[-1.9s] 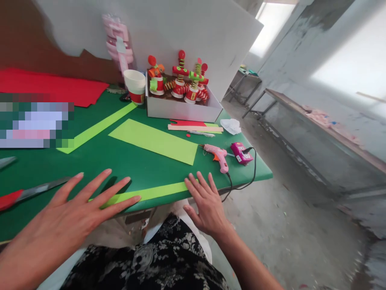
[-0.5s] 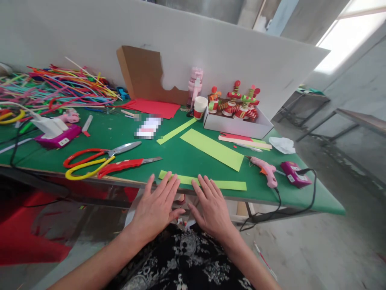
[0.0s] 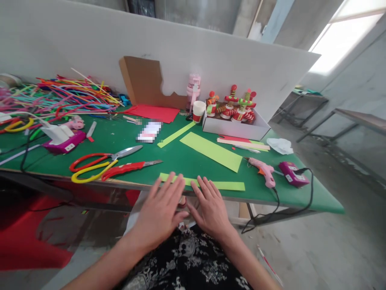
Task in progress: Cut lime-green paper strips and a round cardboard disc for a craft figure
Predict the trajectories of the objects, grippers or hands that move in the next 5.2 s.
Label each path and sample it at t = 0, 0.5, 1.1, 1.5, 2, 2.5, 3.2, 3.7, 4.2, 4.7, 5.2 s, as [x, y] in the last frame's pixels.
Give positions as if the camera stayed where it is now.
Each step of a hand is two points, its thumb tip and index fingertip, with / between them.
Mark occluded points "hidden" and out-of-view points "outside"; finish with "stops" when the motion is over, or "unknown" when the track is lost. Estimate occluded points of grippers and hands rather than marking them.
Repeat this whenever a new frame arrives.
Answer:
left hand: [186, 211]/[185, 182] [159, 174]/[158, 177] [165, 181]/[166, 184] [167, 184]/[170, 187] [170, 181]/[162, 187] [170, 178]/[163, 187] stops
right hand: [189, 204]/[190, 183] [185, 205]/[190, 180] [190, 184]/[186, 175] [189, 188]/[191, 189] [189, 183]/[194, 183] [190, 183]/[194, 184] [191, 181]/[194, 184] [192, 180]/[193, 181] [198, 186]/[186, 187] [190, 199]/[184, 184] [188, 201]/[184, 185]

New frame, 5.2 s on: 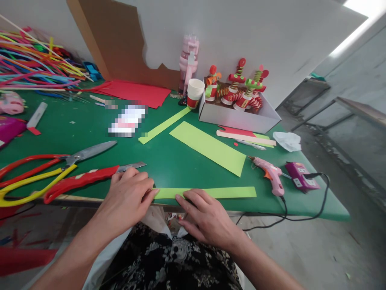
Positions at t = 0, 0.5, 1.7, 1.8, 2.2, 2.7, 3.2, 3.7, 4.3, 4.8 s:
left hand: [156, 187]/[147, 198] [164, 215]/[176, 197] [163, 226]/[172, 197] [165, 225]/[174, 198] [162, 224]/[171, 200] [162, 227]/[174, 203] [179, 225]/[186, 201] [206, 221]/[206, 194] [137, 231]/[136, 196] [171, 229]/[174, 196]
right hand: [179, 222]/[174, 198] [179, 221]/[174, 197] [178, 222]/[172, 200] [174, 226]/[172, 199] [166, 251]/[174, 202] [215, 230]/[214, 194] [231, 223]/[228, 193] [232, 219]/[227, 192] [230, 233]/[231, 193] [175, 240]/[187, 195]

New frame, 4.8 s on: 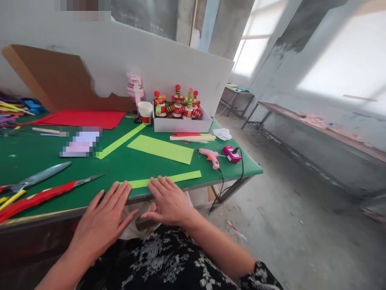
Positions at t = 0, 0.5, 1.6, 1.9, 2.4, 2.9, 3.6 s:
narrow lime-green paper strip: [161, 180] [153, 181] [155, 179] [161, 179] [156, 179] [160, 178] [156, 179]
left hand: [135, 213]/[130, 184] [121, 209]/[121, 184] [117, 209]/[121, 184] [118, 207]/[123, 186] [126, 203]/[121, 179] [144, 201]/[138, 180] [116, 201]/[121, 186]
right hand: [138, 217]/[146, 184] [183, 194]/[182, 176] [187, 189]/[185, 175] [192, 187]/[195, 171] [136, 207]/[140, 181] [140, 205]/[139, 181] [181, 183]/[185, 169]

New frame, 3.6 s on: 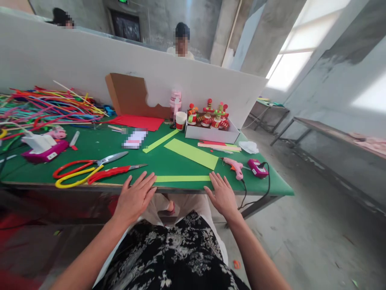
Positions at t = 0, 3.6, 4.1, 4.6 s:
narrow lime-green paper strip: [183, 178] [181, 206] [184, 207] [174, 187]
right hand: [204, 185]/[209, 174] [200, 189]/[196, 196] [220, 181]/[214, 187] [207, 183]/[194, 189]

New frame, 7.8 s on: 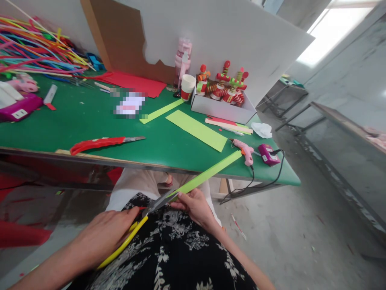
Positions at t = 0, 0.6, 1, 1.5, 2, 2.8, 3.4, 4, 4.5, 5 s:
narrow lime-green paper strip: [206, 175] [206, 175] [205, 175] [204, 175] [204, 175] [196, 177] stops
left hand: [133, 224]/[140, 214] [131, 223]/[139, 219] [131, 223]/[137, 221] [133, 223]/[136, 223] [130, 222]/[135, 223] [135, 222]/[134, 222] [138, 219]/[137, 219] [136, 220]/[140, 216] [137, 220]/[138, 219] [138, 220]/[139, 219]

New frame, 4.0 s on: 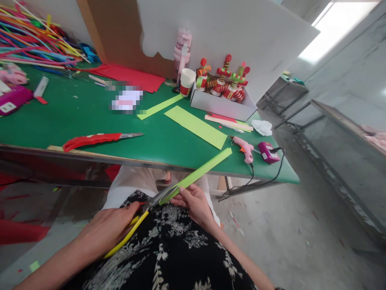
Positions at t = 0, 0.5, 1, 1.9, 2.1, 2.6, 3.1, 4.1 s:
scissors with red and yellow handles: [142, 211] [142, 211] [142, 212] [149, 207] [149, 206] [150, 205] [148, 207] [148, 207]
left hand: [134, 218]/[138, 213] [135, 218]/[136, 217] [136, 218]/[137, 216] [144, 213]/[143, 211] [144, 211]/[144, 209] [143, 213]/[146, 208] [142, 213]/[143, 209] [140, 213]/[142, 210]
right hand: [179, 186]/[178, 187] [179, 186]/[178, 187] [179, 186]/[178, 187] [177, 188]/[175, 187] [177, 188]/[175, 187] [178, 188]/[176, 187] [185, 180]/[184, 184] [186, 182]/[185, 184]

